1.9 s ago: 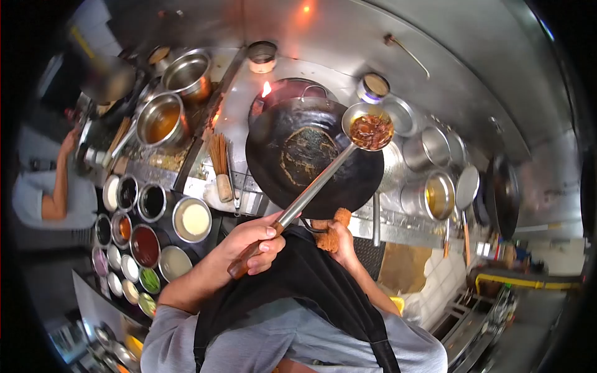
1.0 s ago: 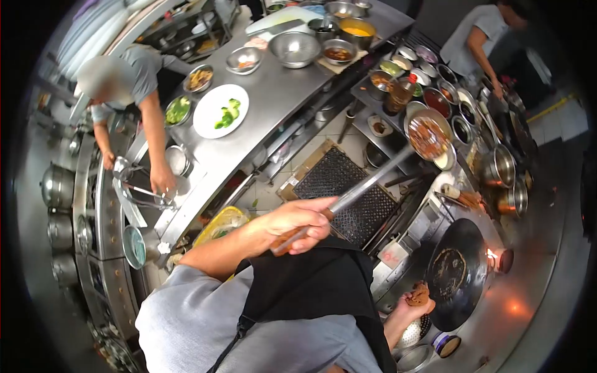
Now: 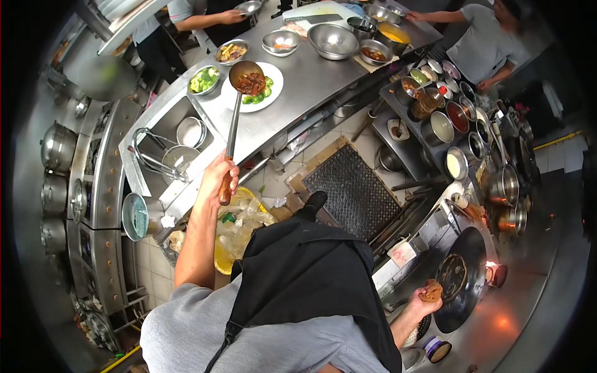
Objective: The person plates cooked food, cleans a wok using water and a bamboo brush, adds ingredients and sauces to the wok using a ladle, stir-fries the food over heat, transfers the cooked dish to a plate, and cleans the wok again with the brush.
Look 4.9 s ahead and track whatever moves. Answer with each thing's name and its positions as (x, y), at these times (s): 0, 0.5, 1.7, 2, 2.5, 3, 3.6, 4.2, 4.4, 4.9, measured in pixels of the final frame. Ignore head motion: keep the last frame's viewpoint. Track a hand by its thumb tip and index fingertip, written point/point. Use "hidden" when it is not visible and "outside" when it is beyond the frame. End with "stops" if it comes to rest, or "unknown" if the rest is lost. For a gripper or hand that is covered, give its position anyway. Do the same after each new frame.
long steel ladle with wooden handle: (234, 126) (237, 125) (254, 122) (413, 130) (499, 261) (459, 340) (424, 361) (451, 350) (484, 322) (496, 245)
orange-brown cloth: (431, 290) (430, 291) (446, 293) (454, 285) (455, 267) (337, 298) (290, 278) (288, 271) (308, 269) (316, 259)
left hand: (232, 163)/(235, 150) (238, 169)/(235, 148) (251, 183)/(249, 157) (365, 194)/(373, 171) (479, 233)/(484, 232) (460, 324)/(456, 327) (420, 346)/(422, 347) (451, 339)/(450, 339) (484, 305)/(482, 308) (491, 219)/(489, 224)
right hand: (440, 294)/(438, 283) (439, 295)/(437, 284) (454, 293)/(452, 282) (462, 287)/(463, 281) (470, 271)/(464, 264) (364, 320)/(363, 310) (308, 297)/(306, 289) (312, 283)/(308, 278) (334, 277)/(330, 272) (342, 260)/(336, 258)

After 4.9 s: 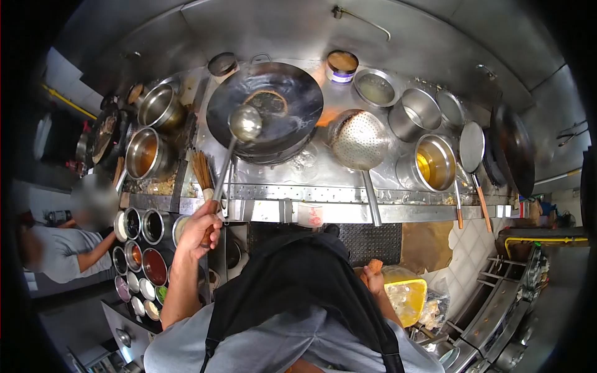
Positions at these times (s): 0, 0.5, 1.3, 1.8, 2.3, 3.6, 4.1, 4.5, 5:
long steel ladle with wooden handle: (226, 166) (366, 104) (349, 108) (208, 160) (190, 128) (231, 142) (381, 130) (427, 171) (426, 181)
orange-brown cloth: (372, 269) (394, 291) (375, 228) (310, 204) stops
bamboo wok brush: (203, 175) (203, 175) (203, 175) (203, 175) (202, 184) (317, 93) (433, 222) (445, 220) (296, 117)
left hand: (216, 217)/(217, 200) (368, 143)/(363, 123) (336, 125)/(338, 125) (189, 198)/(196, 178) (172, 182)/(175, 157) (206, 175)/(216, 165) (335, 184)/(351, 154) (404, 203)/(412, 185) (272, 155)/(267, 128)
right hand: (364, 268)/(364, 268) (401, 280)/(399, 282) (369, 232)/(384, 220) (268, 201)/(279, 188) (207, 192)/(208, 196) (320, 125)/(337, 110) (415, 253)/(427, 248) (427, 251)/(439, 247) (300, 191)/(309, 167)

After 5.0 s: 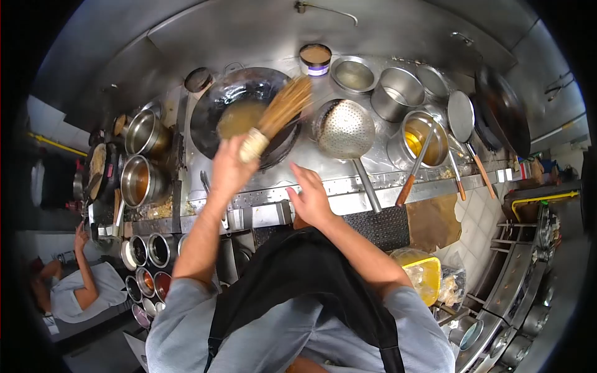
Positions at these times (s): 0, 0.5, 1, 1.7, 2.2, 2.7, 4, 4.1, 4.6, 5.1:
black wok with loop handles: (244, 117) (248, 118) (248, 120) (250, 118) (250, 119) (249, 121) (249, 119) (249, 119) (247, 119) (240, 129)
bamboo wok brush: (274, 118) (254, 124) (247, 121) (250, 128) (226, 125) (218, 122) (249, 107) (254, 117) (252, 125) (186, 109)
left hand: (255, 160)/(245, 135) (240, 137)/(248, 124) (234, 132)/(236, 124) (233, 145)/(241, 127) (209, 134)/(220, 122) (204, 125)/(211, 118) (244, 121)/(244, 107) (242, 130)/(247, 117) (240, 139)/(245, 126) (177, 132)/(173, 115)
right hand: (289, 190)/(293, 166) (242, 169)/(244, 170) (242, 170)/(243, 171) (245, 169)/(245, 168) (244, 172)/(243, 171) (244, 172)/(245, 171) (247, 170)/(247, 168) (247, 171)/(246, 169) (242, 170)/(247, 168) (251, 180)/(250, 181)

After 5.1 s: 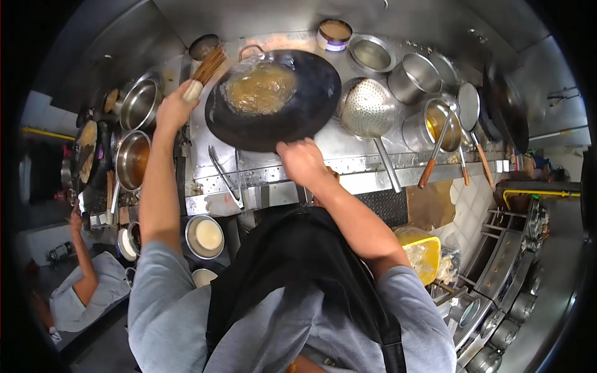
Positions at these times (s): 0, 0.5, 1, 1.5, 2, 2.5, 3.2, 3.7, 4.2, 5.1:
long steel ladle with wooden handle: (438, 145) (438, 145) (438, 145) (438, 145) (430, 107) (389, 67) (374, 112) (416, 124) (446, 145) (441, 152)
black wok with loop handles: (272, 100) (264, 90) (270, 104) (275, 88) (288, 82) (294, 78) (264, 89) (266, 87) stops
bamboo wok brush: (202, 75) (202, 166) (209, 177) (209, 177) (209, 177) (209, 177) (209, 177) (205, 171) (183, 123) (261, 72)
left hand: (195, 100)/(189, 81) (214, 188)/(197, 179) (205, 189)/(202, 177) (266, 145)/(267, 138) (286, 143)/(282, 142) (280, 176)/(281, 167) (279, 147)/(277, 141) (222, 193)/(206, 179) (191, 152)/(187, 139) (258, 92)/(257, 83)
right hand: (288, 156)/(287, 157) (283, 146)/(295, 144) (264, 160)/(274, 160) (318, 148)/(324, 132) (410, 146)/(410, 141) (389, 76)/(393, 78) (421, 148)/(396, 142) (406, 172)/(417, 154) (432, 164)/(435, 165) (265, 145)/(264, 144)

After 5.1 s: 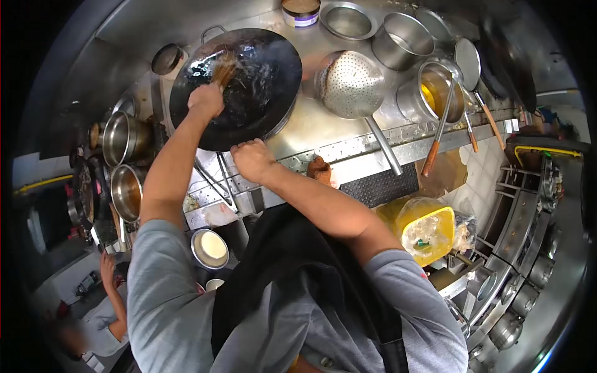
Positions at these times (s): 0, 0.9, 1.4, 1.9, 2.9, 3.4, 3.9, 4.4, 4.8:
long steel ladle with wooden handle: (442, 126) (442, 126) (442, 126) (442, 126) (451, 123) (445, 117) (442, 123) (423, 126) (267, 145)
black wok with loop handles: (236, 89) (240, 98) (241, 97) (245, 103) (226, 88) stops
bamboo wok brush: (220, 76) (169, 145) (175, 186) (202, 187) stops
left hand: (222, 99)/(219, 89) (155, 167)/(162, 152) (193, 209)/(174, 200) (224, 209)/(204, 202) (432, 170)/(426, 138) (433, 170)/(426, 147) (452, 149)/(433, 127) (419, 169)/(413, 147) (248, 228)/(258, 196)
right hand: (239, 158)/(239, 156) (251, 168)/(255, 167) (247, 180)/(258, 179) (231, 189)/(243, 189) (406, 241)/(405, 242) (410, 254)/(408, 253) (410, 246)/(407, 245) (402, 246)/(399, 244) (374, 245)/(374, 243)

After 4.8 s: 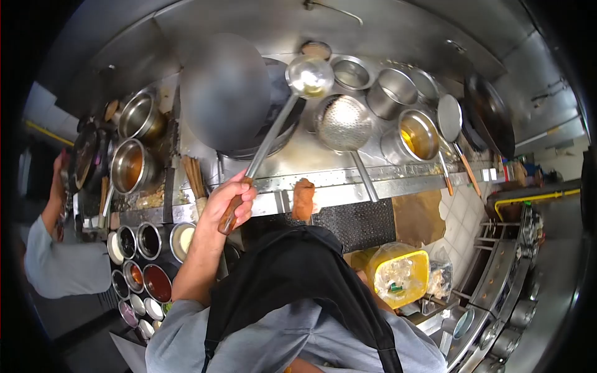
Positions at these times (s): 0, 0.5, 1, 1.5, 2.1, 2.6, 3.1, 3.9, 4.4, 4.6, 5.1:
long steel ladle with wooden handle: (273, 135) (228, 136) (225, 152) (225, 152) (225, 152) (225, 152) (225, 152) (225, 152) (225, 152) (225, 152) (221, 156)
steel bowl of meat and diced vegetables: hidden hidden outside outside outside outside outside (258, 372) (237, 316) (259, 223) (255, 92)
left hand: (244, 187)/(258, 168) (216, 173)/(219, 161) (259, 309)/(251, 304) outside outside outside outside outside (238, 334)/(238, 333) (225, 258)/(221, 259) (219, 207)/(212, 192)
right hand: (347, 273)/(347, 272) (342, 243)/(343, 241) (291, 230)/(292, 229) (247, 300)/(248, 299) (231, 328)/(232, 326) (211, 355)/(203, 348) (214, 353)/(206, 346) (214, 365)/(211, 361) (235, 302)/(235, 296) (281, 206)/(284, 206) (264, 86)/(266, 88)

